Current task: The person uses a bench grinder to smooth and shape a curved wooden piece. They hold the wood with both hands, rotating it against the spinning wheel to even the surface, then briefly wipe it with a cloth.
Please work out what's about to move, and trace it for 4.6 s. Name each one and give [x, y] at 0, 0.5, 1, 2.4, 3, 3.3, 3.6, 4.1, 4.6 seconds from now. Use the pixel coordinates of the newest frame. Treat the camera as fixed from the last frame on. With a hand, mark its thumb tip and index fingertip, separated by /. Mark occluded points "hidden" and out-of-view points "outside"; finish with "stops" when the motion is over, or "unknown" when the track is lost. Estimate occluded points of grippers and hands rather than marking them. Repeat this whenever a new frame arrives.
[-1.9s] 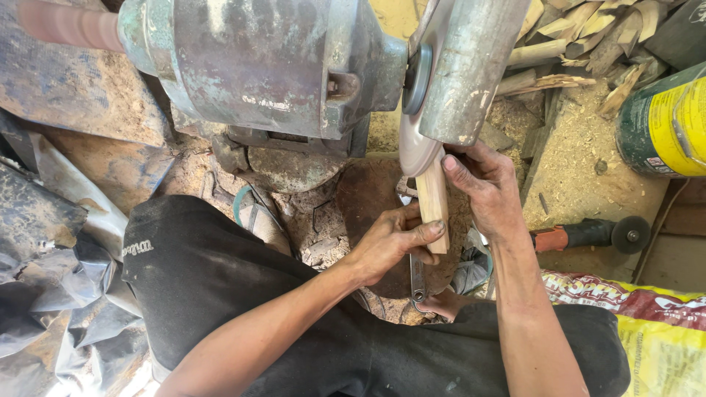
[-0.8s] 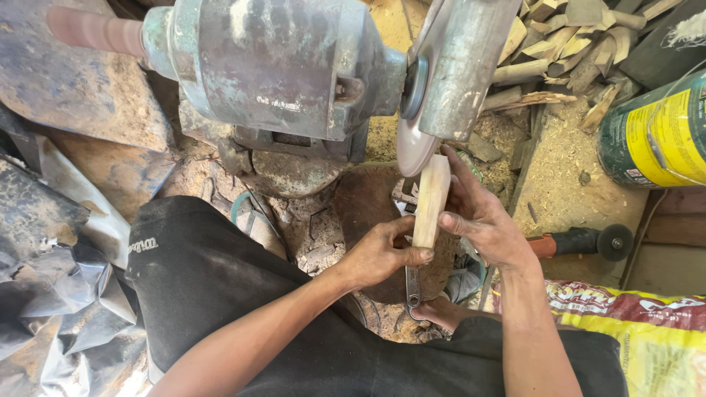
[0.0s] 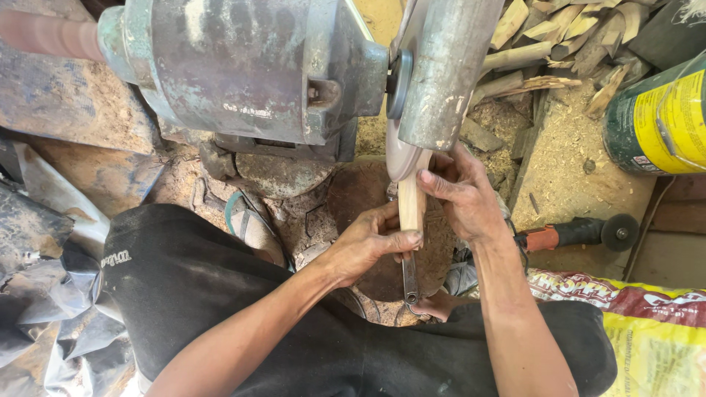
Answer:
curved wooden handle piece: [411, 195] [407, 190] [403, 196] [405, 199] [406, 205] [403, 194] [401, 190] [408, 180] [408, 174]
left hand: [419, 237]/[424, 214] [414, 227]/[417, 198] [410, 243]/[411, 212] [414, 256]/[400, 217] [414, 258]/[413, 221] [410, 242]/[419, 215] [410, 226]/[416, 214] [409, 200]/[418, 191] [409, 184]/[419, 177]
right hand: [420, 177]/[421, 136] [421, 160]/[418, 132] [412, 182]/[417, 131] [428, 181]/[432, 141] [419, 190]/[421, 140] [416, 165]/[415, 134] [418, 155]/[422, 127] [430, 120]/[418, 116] [435, 104]/[420, 99]

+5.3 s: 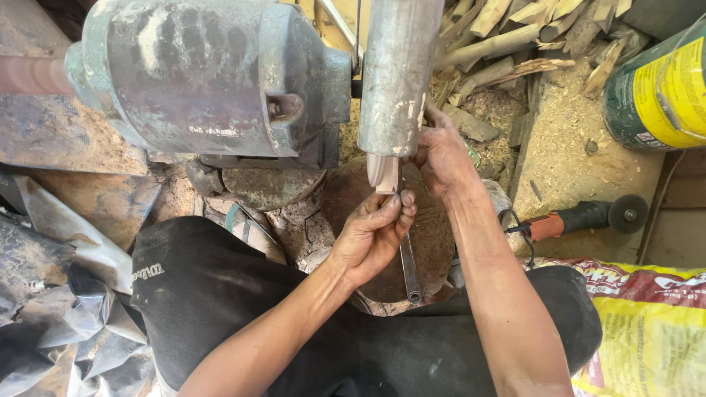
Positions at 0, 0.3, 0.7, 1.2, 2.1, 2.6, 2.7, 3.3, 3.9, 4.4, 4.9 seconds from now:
curved wooden handle piece: [390, 174] [387, 178] [408, 197] [386, 257] [397, 223] [394, 208] [393, 205] [391, 210] [391, 208] [397, 194] [401, 183]
left hand: [394, 202]/[401, 191] [392, 218]/[401, 209] [382, 245]/[385, 218] [378, 262]/[380, 233] [419, 257]/[422, 237] [414, 234]/[421, 221] [413, 231]/[421, 221] [412, 238]/[418, 221] [411, 237]/[417, 222] [417, 225]/[413, 202] [412, 202]/[411, 184]
right hand: [409, 133]/[417, 96] [399, 146]/[416, 112] [438, 191]/[438, 147] [413, 284]/[406, 266] [407, 192]/[399, 174] [399, 165]/[393, 150] [398, 162]/[391, 146] [391, 173]/[387, 154] [398, 170]/[392, 146] [413, 148]/[408, 127] [417, 127]/[410, 112]

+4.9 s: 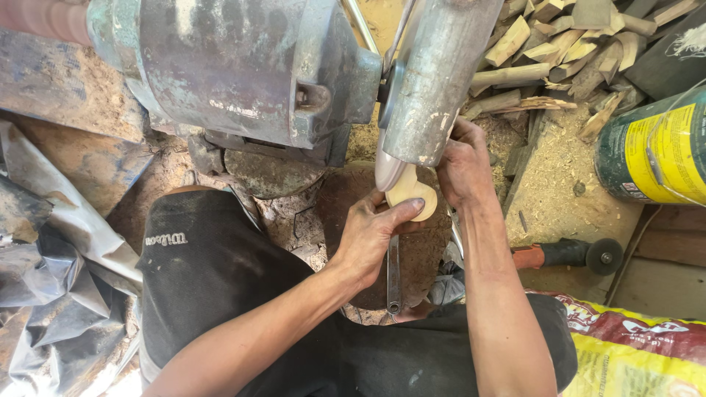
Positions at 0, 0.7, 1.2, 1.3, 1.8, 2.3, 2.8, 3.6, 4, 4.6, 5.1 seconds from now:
curved wooden handle piece: [406, 185] [396, 197] [406, 230] [411, 234] [416, 215] [421, 184] [420, 176] [408, 184] [408, 184] [404, 186] [402, 186]
left hand: [418, 204]/[415, 188] [410, 227]/[409, 209] [408, 274]/[429, 265] [403, 275]/[430, 277] [402, 254]/[403, 222] [408, 228]/[403, 200] [402, 216]/[400, 192] [396, 211]/[397, 191] [393, 211]/[394, 195] [388, 211]/[392, 198] [385, 210]/[390, 203]
right hand: [426, 135]/[421, 119] [414, 156]/[409, 136] [437, 192]/[424, 175] [439, 211]/[430, 182] [437, 211]/[431, 170] [433, 191]/[448, 144] [427, 187]/[446, 140] [420, 178]/[440, 137] [421, 180]/[436, 141] [413, 180]/[427, 147] [411, 181]/[420, 151]

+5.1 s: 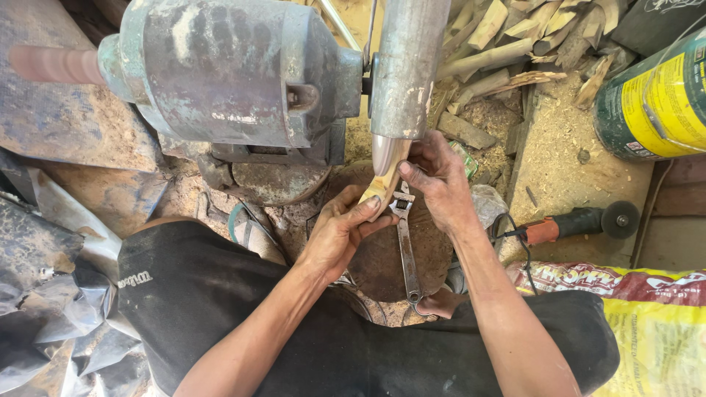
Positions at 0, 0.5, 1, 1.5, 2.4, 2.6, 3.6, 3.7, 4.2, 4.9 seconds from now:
curved wooden handle piece: [389, 174] [387, 180] [384, 194] [386, 206] [409, 192] [410, 188] [403, 180] [401, 183] [396, 185] [395, 198]
left hand: [373, 198]/[381, 192] [370, 208]/[379, 204] [366, 221]/[375, 220] [381, 254]/[354, 214] [381, 221]/[384, 204] [383, 215]/[384, 197] [376, 199]/[379, 184] [375, 199]/[379, 184] [369, 208]/[376, 195] [373, 229]/[378, 218]
right hand: [396, 168]/[405, 138] [394, 177]/[400, 145] [389, 194]/[395, 164] [402, 216]/[400, 181] [420, 187]/[428, 148] [427, 176]/[422, 147] [415, 162]/[407, 140] [412, 163]/[407, 139] [404, 176]/[403, 150] [401, 202]/[398, 179]

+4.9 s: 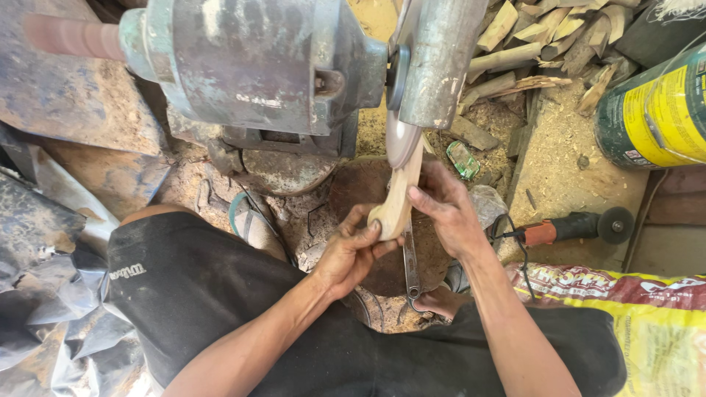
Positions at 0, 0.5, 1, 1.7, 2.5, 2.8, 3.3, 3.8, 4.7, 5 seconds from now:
curved wooden handle piece: [402, 192] [381, 214] [372, 216] [409, 199] [411, 150] [412, 124] [419, 112] [418, 101] [402, 167] [417, 186]
left hand: [379, 221]/[383, 211] [344, 213]/[343, 191] [358, 221]/[372, 210] [394, 251]/[399, 228] [406, 198]/[411, 203] [398, 177]/[402, 186] [400, 160]/[402, 169] [398, 156]/[402, 165] [402, 224]/[408, 232] [408, 239]/[401, 219]
right hand: [408, 195]/[405, 173] [412, 220]/[412, 207] [399, 247]/[388, 239] [454, 187]/[448, 175] [417, 167]/[408, 154] [402, 143]/[394, 135] [405, 130]/[399, 124] [400, 125]/[395, 120] [418, 177]/[407, 166] [435, 188]/[414, 175]

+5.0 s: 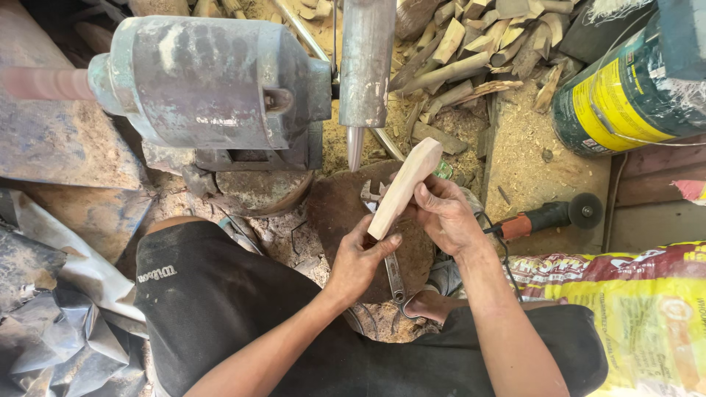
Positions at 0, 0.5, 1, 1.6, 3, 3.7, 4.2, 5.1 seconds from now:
curved wooden handle piece: [405, 186] [402, 192] [383, 175] [385, 151] [402, 188] [395, 200] [385, 192] [371, 181]
left hand: [399, 239]/[392, 220] [399, 248]/[389, 219] [396, 222]/[400, 220] [390, 185]/[392, 185] [363, 204]/[365, 189] [381, 233]/[378, 212] [350, 192]/[358, 193] [346, 184]/[336, 174]
right hand: [422, 187]/[401, 176] [418, 201]/[400, 175] [389, 174]/[406, 129] [388, 133]/[404, 94] [444, 188]/[430, 171] [440, 173]/[424, 162] [419, 181]/[416, 157] [409, 174]/[406, 153]

